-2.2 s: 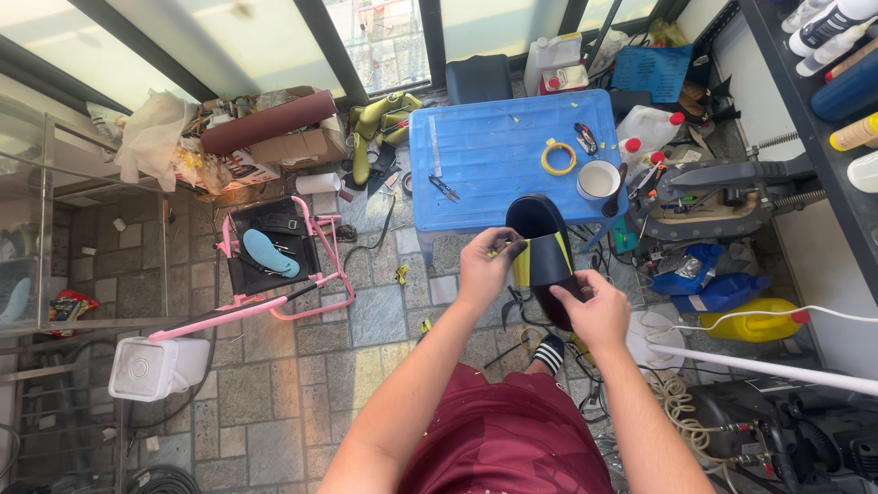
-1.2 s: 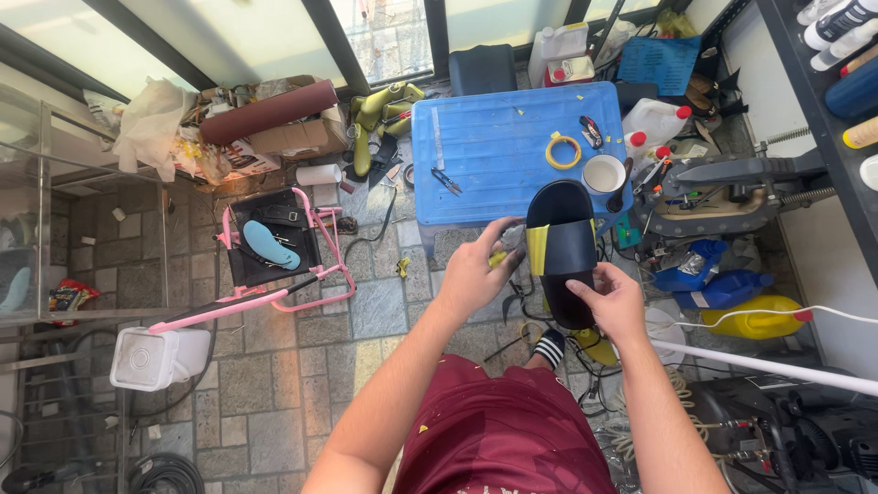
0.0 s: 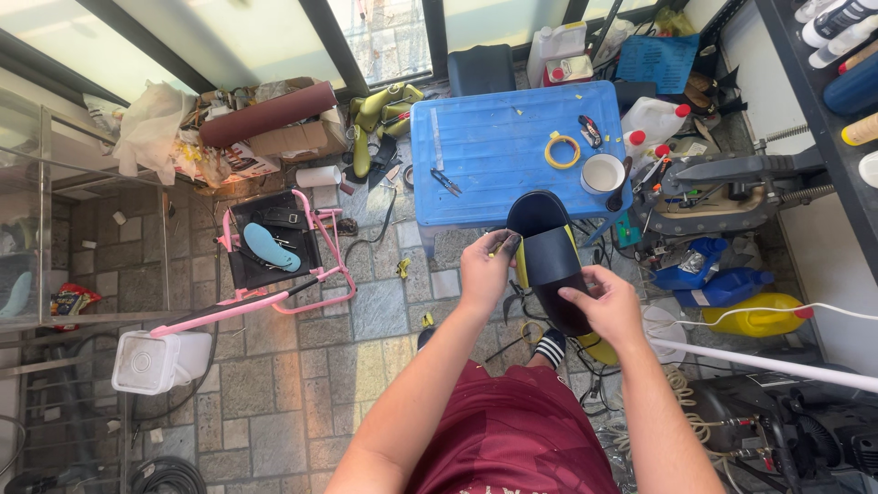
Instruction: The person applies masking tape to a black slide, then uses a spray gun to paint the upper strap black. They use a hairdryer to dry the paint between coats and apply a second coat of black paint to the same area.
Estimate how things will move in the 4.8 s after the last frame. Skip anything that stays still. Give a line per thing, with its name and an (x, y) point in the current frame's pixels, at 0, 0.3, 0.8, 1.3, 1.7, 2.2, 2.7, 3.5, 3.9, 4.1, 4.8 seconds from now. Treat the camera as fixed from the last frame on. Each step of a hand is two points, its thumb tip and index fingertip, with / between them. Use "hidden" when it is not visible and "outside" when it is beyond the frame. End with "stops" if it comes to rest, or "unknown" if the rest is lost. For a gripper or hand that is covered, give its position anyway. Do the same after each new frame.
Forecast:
black slide sandal: (551, 261) (544, 261) (560, 251) (547, 256) (554, 256) (559, 267) (558, 269) (565, 257) (579, 265) (573, 270) (580, 266)
yellow masking tape strip: (521, 265) (522, 262) (542, 260) (530, 258) (527, 237) (529, 269) (526, 272) (546, 256) (563, 251) (555, 260) (567, 248)
left hand: (516, 237)/(520, 237) (515, 245)/(513, 237) (546, 299)/(547, 289) (553, 300)/(559, 295) (524, 265)/(516, 270) (512, 250)/(524, 242) (512, 252)/(512, 246) (530, 283)/(533, 273) (525, 229)/(514, 220) (530, 234)/(540, 205) (546, 259)/(534, 260)
right hand: (563, 291)/(572, 274) (551, 291)/(558, 277) (561, 276)/(563, 270) (561, 293)/(561, 282) (562, 286)/(566, 274) (575, 300)/(574, 283) (572, 301)/(571, 282) (576, 276)/(571, 275) (592, 295)/(583, 277) (588, 301)/(578, 283) (590, 285)/(583, 283)

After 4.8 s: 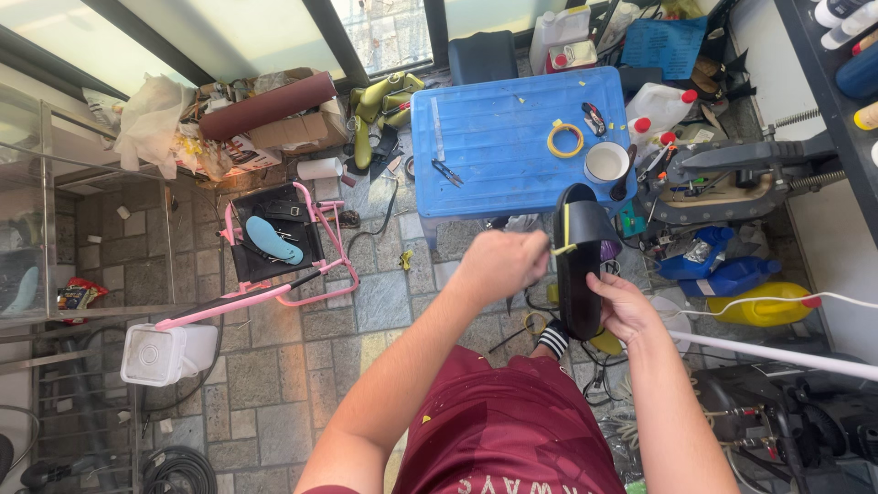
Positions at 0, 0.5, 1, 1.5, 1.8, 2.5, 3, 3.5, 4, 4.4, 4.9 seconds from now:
black slide sandal: (580, 257) (592, 266) (573, 275) (570, 269) (579, 256) (608, 252) (581, 239) (562, 241) (556, 247) (550, 249) (542, 250)
yellow masking tape strip: (565, 239) (581, 255) (552, 272) (556, 260) (564, 260) (476, 254) (432, 251) (457, 223) stops
yellow masking tape strip: hidden hidden hidden hidden hidden hidden (599, 230) (565, 248) (559, 257) (549, 258) (548, 265)
left hand: (545, 250)/(533, 252) (535, 242)/(516, 241) (545, 246)/(544, 236) (541, 247)/(530, 239) (558, 282)/(549, 267) (456, 268)/(450, 260) (434, 266)/(436, 257) (540, 240)/(536, 221) (537, 241)/(536, 234) (530, 242)/(526, 233) (527, 249)/(516, 244)
right hand: (591, 276)/(583, 274) (602, 295)/(589, 283) (586, 299)/(604, 302) (583, 293)/(569, 282) (590, 281)/(576, 273) (617, 278)/(594, 272) (594, 267)/(617, 252) (589, 271)/(599, 257) (592, 277)/(598, 260) (587, 282)/(590, 263) (584, 287)/(583, 265)

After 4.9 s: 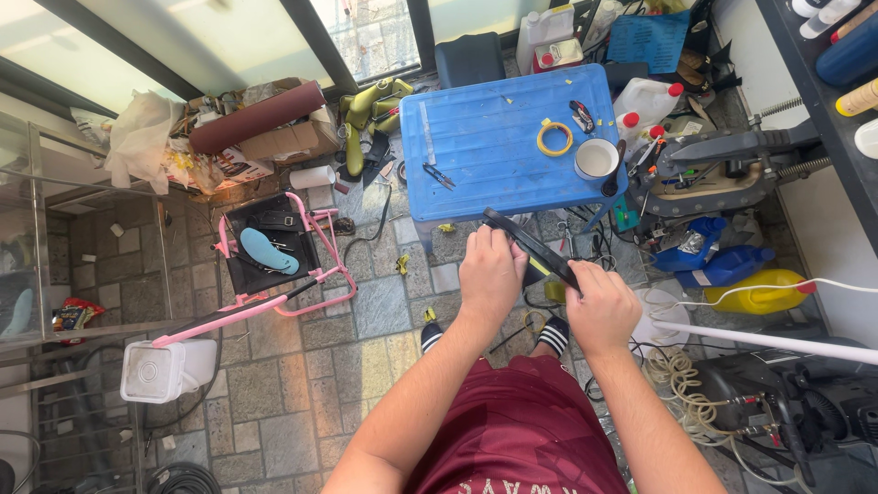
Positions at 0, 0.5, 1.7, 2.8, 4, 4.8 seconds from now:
black slide sandal: (532, 251) (537, 244) (545, 239) (551, 237) (539, 268) (521, 250)
yellow masking tape strip: (538, 266) (541, 259) hidden (494, 273) (438, 240) (438, 240)
left hand: (516, 251)/(505, 246) (544, 276)/(530, 269) (494, 243)/(495, 221) (479, 255)/(480, 245) (528, 293)/(520, 279) (509, 268)/(511, 266)
right hand: (575, 286)/(573, 265) (569, 281)/(573, 263) (580, 271)/(586, 253) (582, 269)/(589, 253) (575, 312)/(583, 289) outside

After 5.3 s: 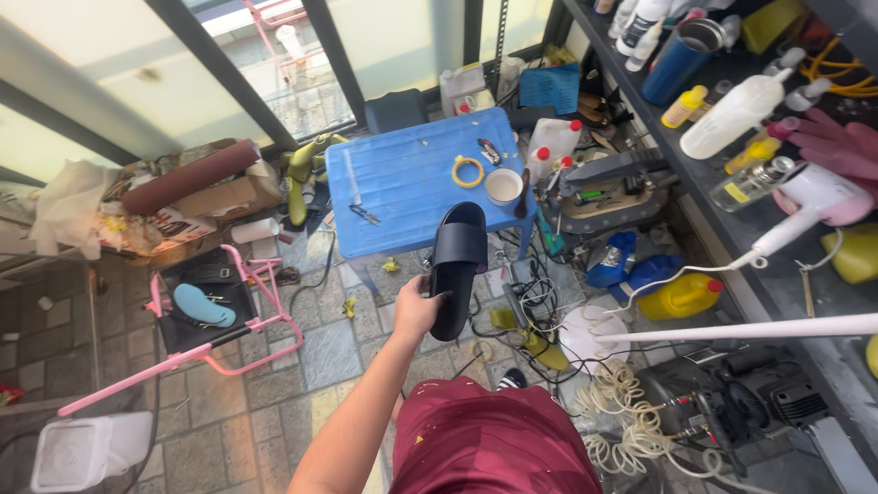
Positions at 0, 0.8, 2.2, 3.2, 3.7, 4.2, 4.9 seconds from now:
black slide sandal: (457, 268) (394, 266) (385, 259) (384, 261) stops
silver spray gun with cup: (742, 366) (515, 352) (405, 302) (412, 303) (407, 308) (406, 308) (419, 297)
beige coiled air hose: (545, 377) (439, 376) (417, 384) (439, 387) (451, 394) (439, 399) (448, 390)
left hand: (448, 295)/(435, 279) (355, 294)/(357, 277) (351, 291)/(354, 276) stops

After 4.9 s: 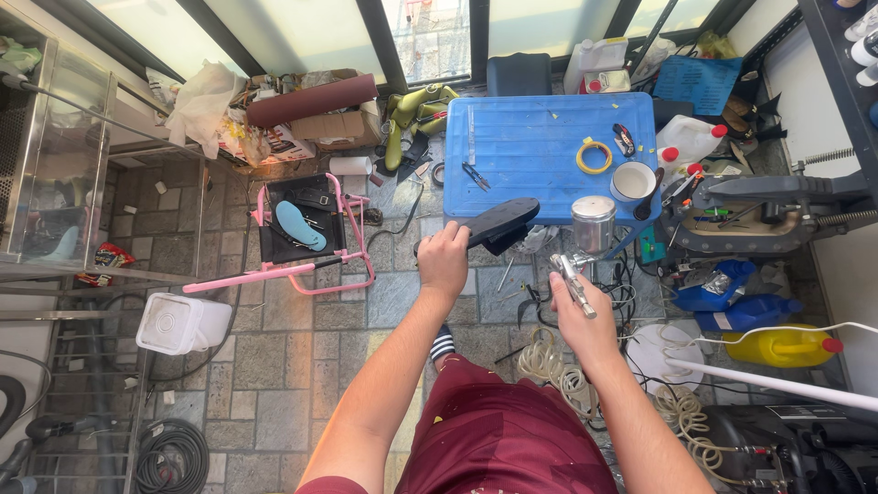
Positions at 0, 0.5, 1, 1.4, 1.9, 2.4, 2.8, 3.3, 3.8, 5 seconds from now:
black slide sandal: (499, 225) (500, 227) (494, 237) stops
silver spray gun with cup: (576, 269) (559, 275) (569, 279) (580, 276) (563, 278) (565, 281) (567, 282) stops
right hand: (553, 278)/(555, 299) (537, 285)/(535, 302) (547, 290)/(555, 319) (557, 285)/(561, 303) (546, 290)/(551, 304) (543, 295)/(543, 317) (544, 291)/(551, 318) (552, 285)/(557, 306) (547, 290)/(553, 307) (549, 290)/(557, 316)

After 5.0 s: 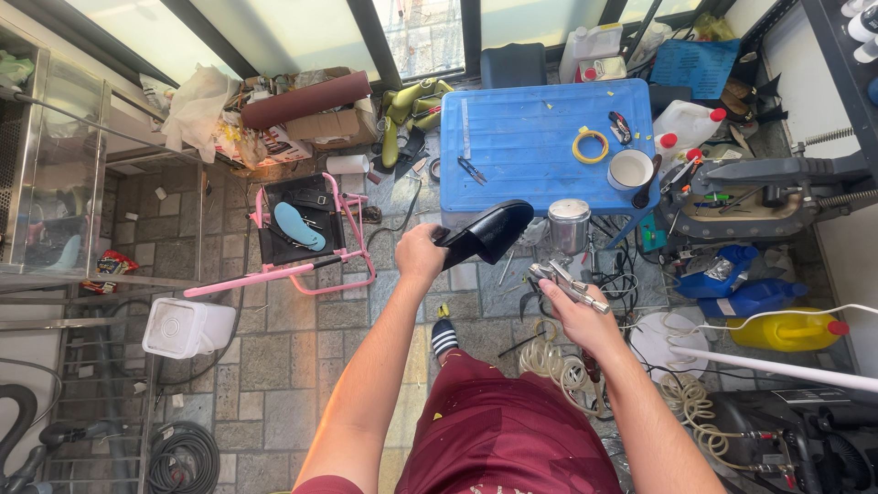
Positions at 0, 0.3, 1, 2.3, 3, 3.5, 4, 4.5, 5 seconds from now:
beige coiled air hose: (558, 368) (558, 353) (554, 362) (567, 352) (563, 376) (565, 366) (570, 363) (561, 367) (563, 373)
left hand: (443, 249)/(444, 230) (446, 251)/(445, 233) (448, 254)/(445, 235) (455, 257)/(449, 238) stops
right hand: (544, 283)/(553, 309) (552, 279)/(556, 291) (542, 293)/(545, 311) (556, 280)/(563, 298) (551, 293)/(558, 316) (557, 293)/(565, 312) (558, 286)/(563, 302) (548, 297)/(550, 317) (560, 288)/(566, 312)

